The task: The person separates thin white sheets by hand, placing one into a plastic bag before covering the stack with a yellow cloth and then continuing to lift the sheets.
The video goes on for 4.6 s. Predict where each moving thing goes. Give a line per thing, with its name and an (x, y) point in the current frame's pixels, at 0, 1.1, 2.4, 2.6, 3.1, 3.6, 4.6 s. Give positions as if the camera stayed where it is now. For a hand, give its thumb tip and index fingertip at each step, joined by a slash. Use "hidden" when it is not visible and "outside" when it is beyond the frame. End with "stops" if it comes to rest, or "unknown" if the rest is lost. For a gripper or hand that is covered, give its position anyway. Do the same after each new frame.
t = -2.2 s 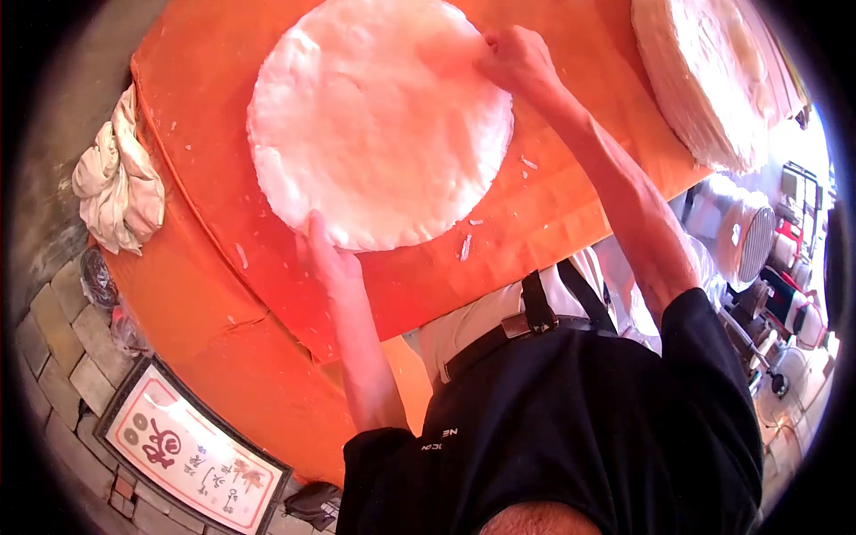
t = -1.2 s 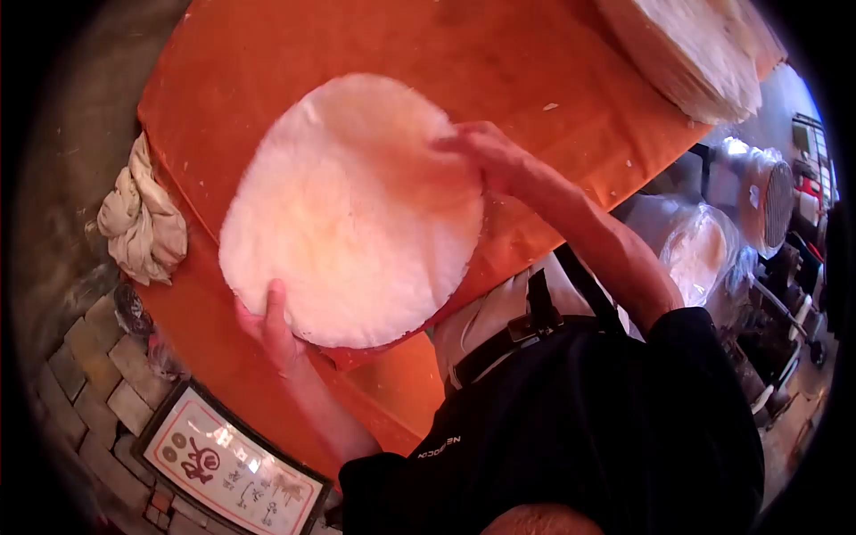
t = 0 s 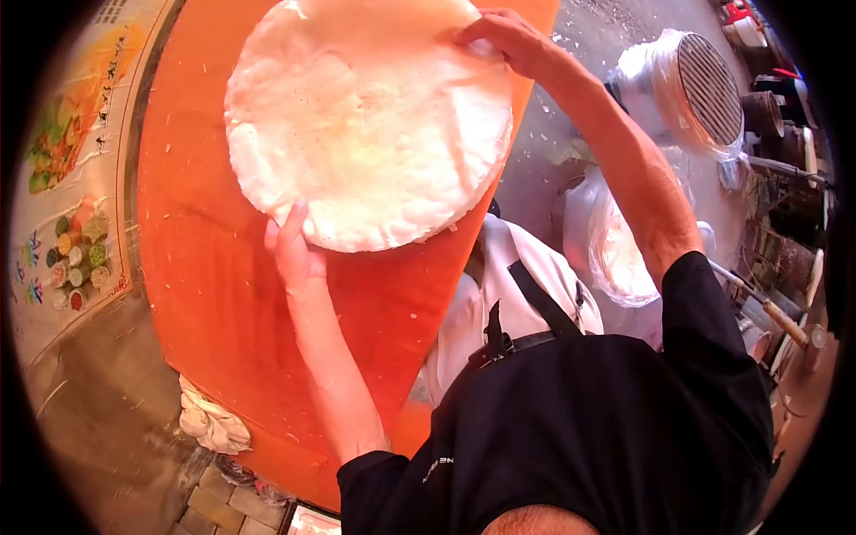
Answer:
thin stack of round white sheets: (368, 118) (368, 141) (363, 101) (367, 109) (386, 105) (398, 102) (393, 124)
left hand: (302, 199)/(290, 184) (300, 223)/(306, 216) (213, 170)/(236, 160) (224, 158)/(243, 154) (344, 66)/(333, 26) (337, 65)/(329, 32) (214, 171)/(231, 166)
right hand: (465, 34)/(450, 36) outside (394, 3)/outside outside/(387, 1) (424, 133)/(411, 77) (442, 167)/(447, 99) (517, 161)/(492, 178)

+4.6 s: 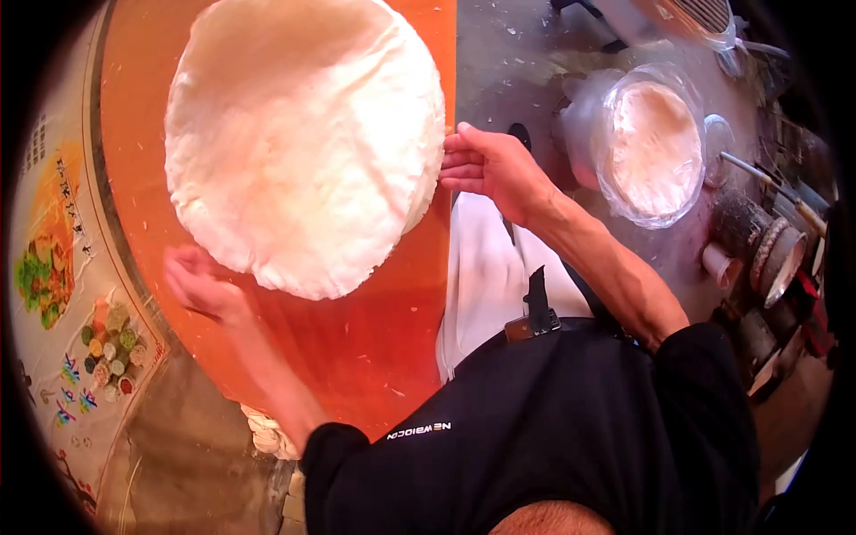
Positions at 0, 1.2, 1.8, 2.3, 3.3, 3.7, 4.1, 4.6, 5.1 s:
thin stack of round white sheets: (302, 140) (298, 165) (299, 169) (297, 169) (266, 136) (282, 134) (367, 197) (405, 205) (672, 178)
thick stack of round white sheets: (423, 194) (383, 234) (382, 230) (382, 228) (423, 167) (426, 173) (445, 121) (472, 56) (582, 142)
left hand: (172, 260)/(185, 244) (288, 274)/(293, 241) (290, 276)/(294, 246) (319, 269)/(344, 232) (231, 254)/(220, 224) (227, 273)/(238, 229) (251, 275)/(262, 246) (264, 265)/(259, 244) (579, 125)/(563, 109)
right hand: (461, 123)/(440, 149) (461, 166)/(423, 208) (454, 147)/(404, 182) (448, 138)/(384, 174) outside/(375, 53) (371, 65)/(374, 72) (475, 169)/(453, 140) (531, 186)/(501, 146) (720, 215)/(710, 190)

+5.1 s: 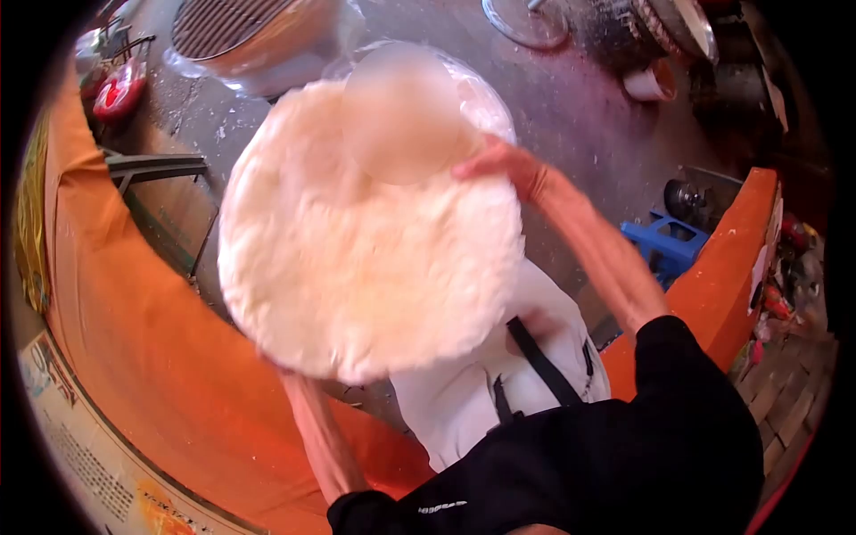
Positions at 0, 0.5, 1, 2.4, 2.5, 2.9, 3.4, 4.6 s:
thin stack of round white sheets: (370, 230) (423, 140) (413, 140) stops
thick stack of round white sheets: (293, 311) (396, 245) (477, 198) hidden hidden hidden hidden hidden
clear plastic bag: (475, 94) (469, 141) (461, 196) (463, 253) (467, 258) (476, 242) (491, 236) (409, 135)
left hand: (272, 319)/(272, 298) (333, 178)/(337, 166) (345, 194)/(349, 187) (395, 234)/(395, 231) (394, 239)/(395, 236) (382, 253)/(397, 253) (333, 244)/(348, 252) (269, 244)/(258, 238)
right hand: (457, 175)/(428, 156) (480, 99)/(475, 107) (504, 152)/(503, 147) (516, 146)/(530, 146) (510, 139)/(516, 139) (529, 107)/(530, 103) (512, 91)/(514, 86) (450, 133)/(441, 87)

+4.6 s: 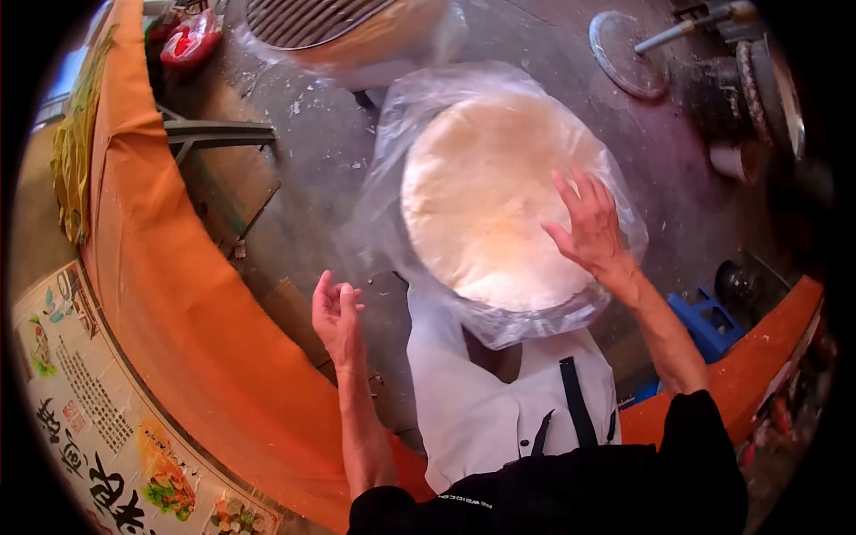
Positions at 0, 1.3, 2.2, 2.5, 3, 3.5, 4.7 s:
yellow patterned cloth: (78, 147) (78, 147) (78, 147) (71, 114) (72, 130) hidden hidden
left hand: (345, 286)/(333, 273) (110, 236)/(109, 237) (95, 158)/(101, 157) (68, 158)/(71, 158) (82, 162)/(88, 166) unknown
right hand: (552, 223)/(559, 175) (286, 71)/(308, 58) outside (138, 3)/outside (106, 41)/(108, 39) unknown

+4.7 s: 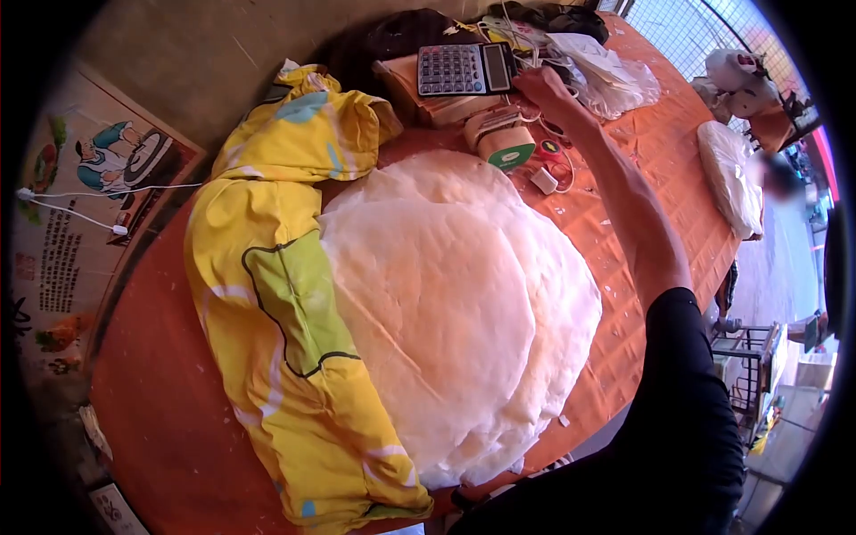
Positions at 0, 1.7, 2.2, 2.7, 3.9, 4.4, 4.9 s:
creased round white sheets: (428, 308) (428, 308) (428, 308) (428, 308) (406, 289) (383, 275) (390, 309)
right hand: (507, 87)/(515, 97) (468, 8)/outside (489, 419)/(480, 398) (444, 455)/(430, 425) (426, 443)/(424, 443) (441, 435)/(418, 430) (427, 472)/(417, 473)

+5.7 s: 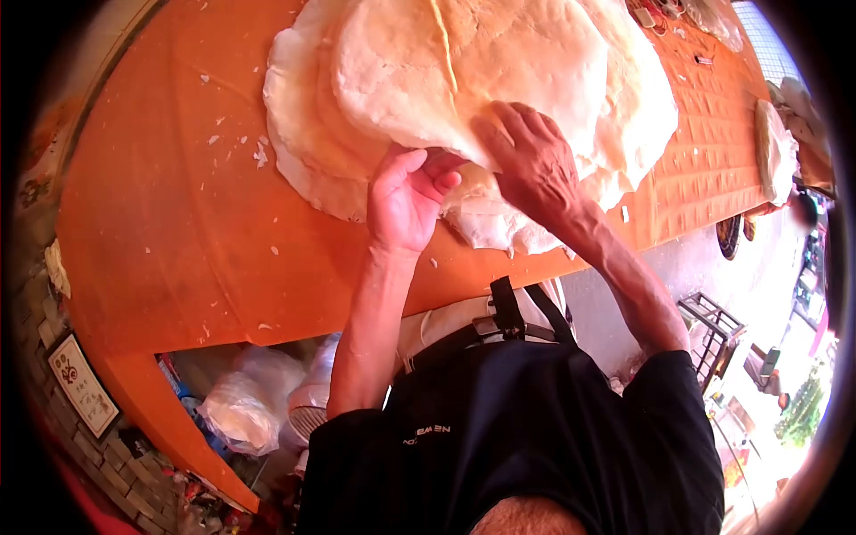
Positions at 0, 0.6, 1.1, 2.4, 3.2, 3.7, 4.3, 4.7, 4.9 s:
creased round white sheets: (465, 70) (487, 56) (598, 41) (482, 63) (443, 62) (431, 51) (395, 61) (397, 73) (349, 65)
left hand: (416, 153)/(428, 131) (393, 190)/(397, 184) (540, 141)/(541, 138) (392, 187)/(393, 185) (382, 166)/(409, 150) (359, 186)/(356, 176) (359, 162)/(368, 164) (343, 161)/(358, 154) (342, 191)/(353, 182)
right hand: (494, 152)/(487, 119) (551, 94)/(541, 93) (653, 94)/(633, 78) (568, 134)/(551, 122) (518, 108)/(499, 98) (518, 59)/(507, 59) (421, 118)/(415, 114) (405, 142)/(404, 115) (414, 50)/(375, 42)

